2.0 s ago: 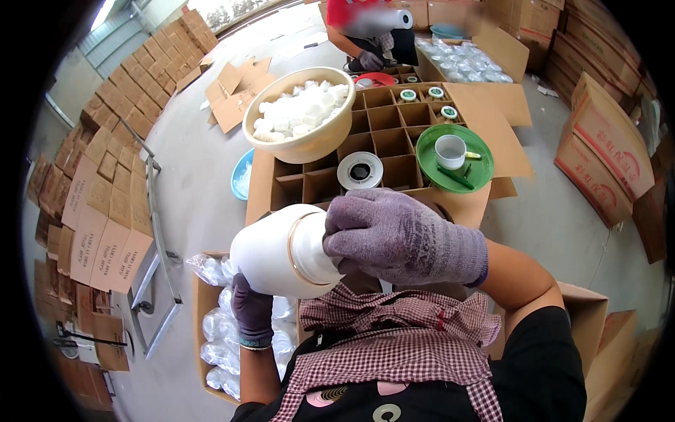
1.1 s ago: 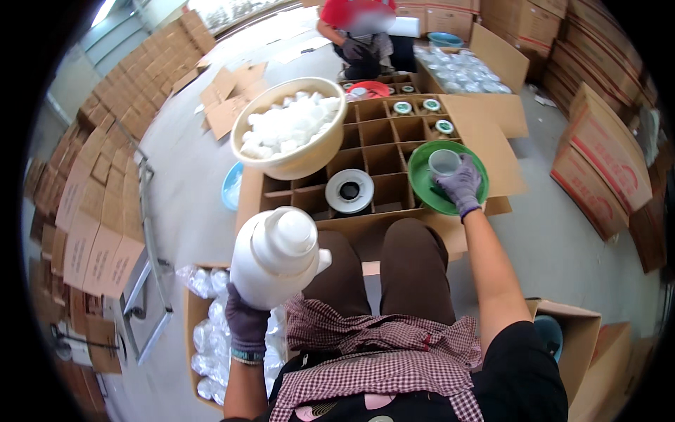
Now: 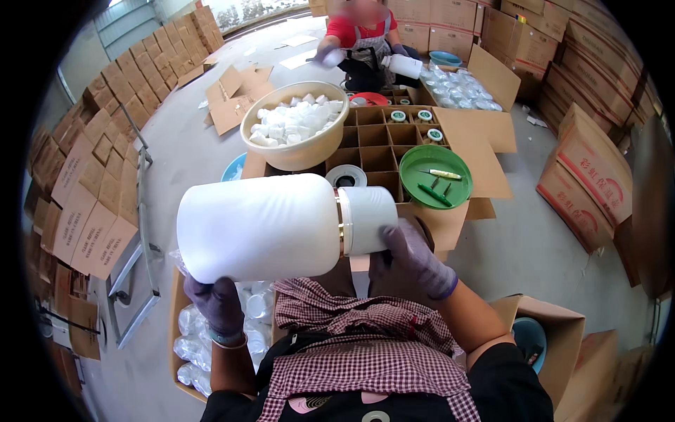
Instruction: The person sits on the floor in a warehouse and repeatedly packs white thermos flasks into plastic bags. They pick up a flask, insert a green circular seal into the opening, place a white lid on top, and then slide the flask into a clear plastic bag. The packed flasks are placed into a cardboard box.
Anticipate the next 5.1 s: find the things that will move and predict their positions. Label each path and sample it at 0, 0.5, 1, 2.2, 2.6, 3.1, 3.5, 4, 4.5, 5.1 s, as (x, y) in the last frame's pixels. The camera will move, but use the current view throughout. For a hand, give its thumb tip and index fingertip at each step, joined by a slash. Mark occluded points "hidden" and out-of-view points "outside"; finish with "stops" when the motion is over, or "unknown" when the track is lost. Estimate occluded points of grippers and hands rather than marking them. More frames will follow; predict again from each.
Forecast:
white thermos flask body: (262, 228) (280, 242) (274, 237) (345, 239) (345, 239) (345, 239) (347, 240) (346, 251) (347, 247) (373, 274)
pale grey cup lid: (368, 219) (363, 259) (365, 249) (352, 292) (352, 292) (352, 292) (354, 294) (356, 303) (353, 311) (331, 308)
round flask base with black plug: (346, 179) (346, 179) (346, 179) (342, 180) (331, 166) (338, 173) (343, 197) (340, 208) (341, 200) (399, 242)
left hand: (219, 276)/(214, 248) (229, 255)/(241, 240) (227, 264)/(232, 250) (304, 174)/(314, 164) (301, 171)/(323, 166) (307, 177)/(327, 174) (323, 204)/(339, 201) (323, 228)/(338, 215) (323, 204)/(322, 196) (379, 305)/(353, 251)
right hand: (365, 266)/(366, 223) (369, 288)/(358, 242) (378, 274)/(366, 241) (364, 157)/(360, 170) (351, 179)/(349, 138) (354, 183)/(351, 154) (363, 198)/(353, 196) (362, 200)/(348, 210) (360, 204)/(347, 192) (377, 249)/(373, 222)

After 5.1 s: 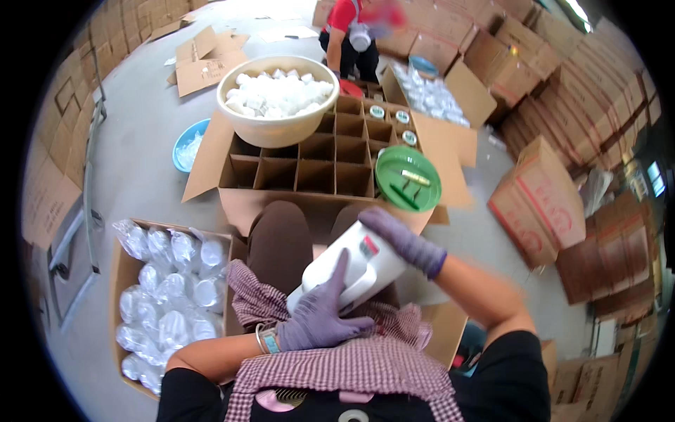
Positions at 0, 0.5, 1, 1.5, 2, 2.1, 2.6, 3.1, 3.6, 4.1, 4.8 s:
white thermos flask body: (348, 270) (354, 285) (322, 311) (323, 279) (315, 287) (321, 287) (318, 293) (315, 316) (317, 322) (324, 317) (324, 243)
pale grey cup lid: (296, 302) hidden hidden hidden hidden hidden hidden hidden hidden hidden (330, 304)
round flask base with black plug: (384, 241) (395, 265) (368, 314) (353, 255) (325, 256) (334, 263) (329, 274) (349, 309) (353, 315) (370, 306) (328, 195)
green two-pronged wrench: (404, 196) (404, 196) (404, 196) (404, 196) (389, 190) (386, 189) (399, 158) (409, 332) (408, 340) (406, 315) (412, 170)
left hand: (356, 302)/(327, 243) (340, 303)/(337, 249) (315, 316)/(329, 263) (297, 284)/(298, 247) (286, 266)/(292, 244) (291, 273)/(295, 246) (284, 283)/(294, 253) (296, 280)/(330, 265) (301, 283)/(338, 267) (312, 314)/(314, 277) (349, 249)/(326, 217)
right hand: (359, 245)/(354, 217) (364, 254)/(358, 216) (368, 331)/(336, 266) (400, 188)/(405, 186) (387, 183)/(406, 188) (380, 181)/(399, 188) (396, 169)/(396, 166) (397, 314)/(391, 316) (395, 323)/(383, 311) (396, 313)/(400, 297) (410, 169)/(413, 159)

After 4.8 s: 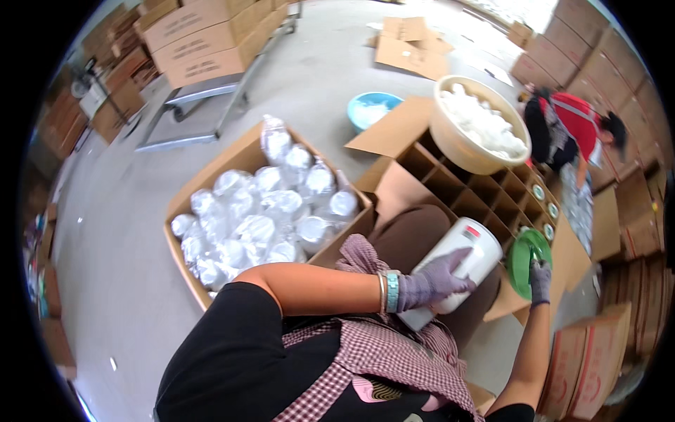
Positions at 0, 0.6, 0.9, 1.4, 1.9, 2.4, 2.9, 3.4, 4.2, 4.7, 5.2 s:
white thermos flask body: (456, 266) (447, 248) (447, 256) (435, 279) (456, 282) (456, 282) (456, 282) (456, 282) (353, 244) (227, 148) (243, 174)
pale grey cup lid: (416, 315) (414, 295) (428, 235) (457, 232) (483, 233) (483, 233) (483, 233) (444, 216) (358, 182) (222, 133) (242, 159)
green two-pronged wrench: (535, 256) (519, 255) stops
clear plastic bag: (232, 184) (232, 184) (232, 190) (245, 122) (561, 178) (544, 167) (499, 196) (470, 280) (344, 229) (226, 142) (241, 169)
left hand: (468, 284)/(465, 247) (261, 169)/(251, 167) (220, 199)/(209, 199) (202, 130)/(211, 127) (491, 49)/(527, 56) (515, 193)/(512, 134) (445, 186)/(449, 184) (389, 296)/(393, 285) (322, 241)/(328, 237) (237, 170)/(232, 171) (252, 202)/(249, 192)
right hand: (532, 255)/(539, 248) (464, 279)/(457, 265) (474, 272)/(480, 264) (462, 292)/(462, 290) (486, 274)/(536, 252) (521, 206)/(520, 195) (488, 249)/(490, 242) (439, 362)/(441, 351) (326, 304)/(321, 287) (366, 280)/(360, 265) (370, 270)/(364, 258)

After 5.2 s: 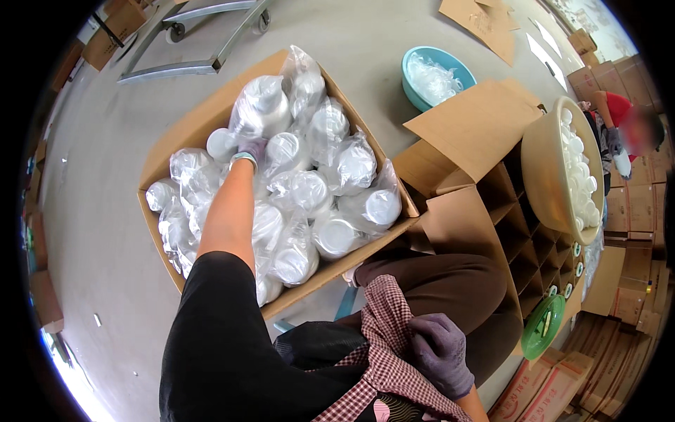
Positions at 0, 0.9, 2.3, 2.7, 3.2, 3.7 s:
pale grey cup lid: (264, 95) (262, 111) hidden hidden hidden hidden
white thermos flask body: (230, 154) (226, 146) (437, 256) (474, 292) (526, 412) (513, 365)
pale grey cup lid: (221, 143) (215, 129) (547, 335) (536, 336) stops
left hand: (267, 151)/(265, 137) (228, 141)/(204, 117) (418, 201)/(432, 209) (455, 260)/(461, 243) (467, 323)/(503, 281) (432, 325)/(455, 235)
right hand: (417, 340)/(415, 324) (417, 345)/(414, 328) (536, 335)/(557, 324) (496, 404)/(561, 364) outside (524, 393)/(521, 361)

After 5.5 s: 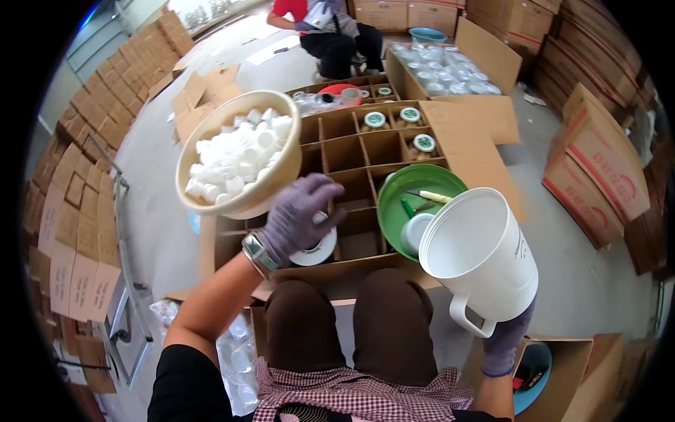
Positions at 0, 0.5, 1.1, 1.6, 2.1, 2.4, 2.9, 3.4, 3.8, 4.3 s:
white thermos flask body: (483, 258) (388, 347) (413, 313) (361, 381) (351, 357) (277, 401) outside (234, 411) (216, 343) (204, 337)
silvered glass flask liner: (423, 146) (422, 145) (394, 119) (292, 392) (284, 408) (277, 419) outside (261, 393) (211, 335) (214, 327)
left hand: (338, 211)/(339, 187) (427, 148)/(422, 125) (358, 130)/(363, 43) (317, 410)/(280, 337) (319, 388)/(300, 359) (284, 379)/(267, 332) (254, 394)/(250, 348) (197, 389)/(226, 360) (216, 370)/(221, 353) (197, 370)/(197, 351)
right hand: (528, 297)/(519, 273) (452, 329)/(438, 313) (455, 317)/(438, 301) (464, 310)/(447, 279) (411, 304)/(403, 289) outside/(336, 416) outside outside (208, 217)/(214, 192) (194, 209)/(194, 179)

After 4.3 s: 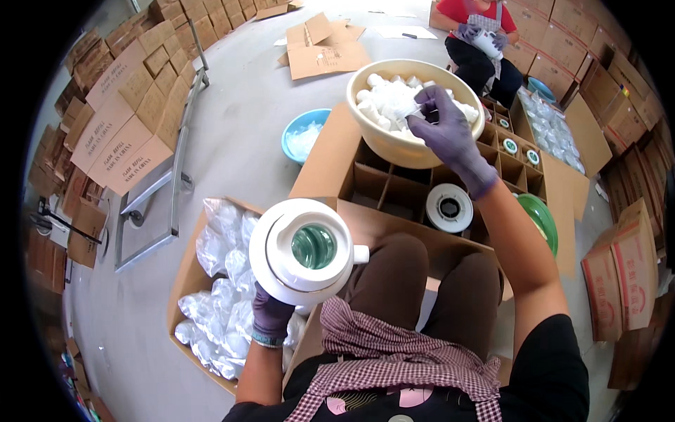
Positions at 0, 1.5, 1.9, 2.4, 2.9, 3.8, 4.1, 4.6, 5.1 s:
white thermos flask body: (303, 251) (390, 260) (390, 239) (401, 278) (405, 294) (455, 282) stops
pale grey cup lid: hidden (523, 242) (503, 269) (517, 314) (466, 312) (430, 344) stops
round flask base with black plug: (449, 208) (449, 208) (449, 208) (449, 208) (449, 208) (470, 186) (469, 168) (480, 175) (461, 207)
white flask stopper: (416, 112) (434, 284) (442, 287) (456, 291) hidden hidden hidden hidden hidden
left hand: (263, 284)/(274, 264) (337, 270)/(329, 248) (326, 246)/(332, 227) (322, 295)/(328, 250) (355, 317)/(339, 284) (449, 217)/(434, 166) (439, 174)/(443, 159) (472, 198)/(468, 162) (443, 215)/(442, 194)
right hand: (409, 127)/(414, 104) (506, 242)/(518, 223) (497, 288)/(522, 241) (498, 338)/(506, 355) (463, 330)/(482, 279) (487, 186)/(475, 178) (477, 201)/(503, 143) (465, 198)/(494, 151) (490, 194)/(474, 188)

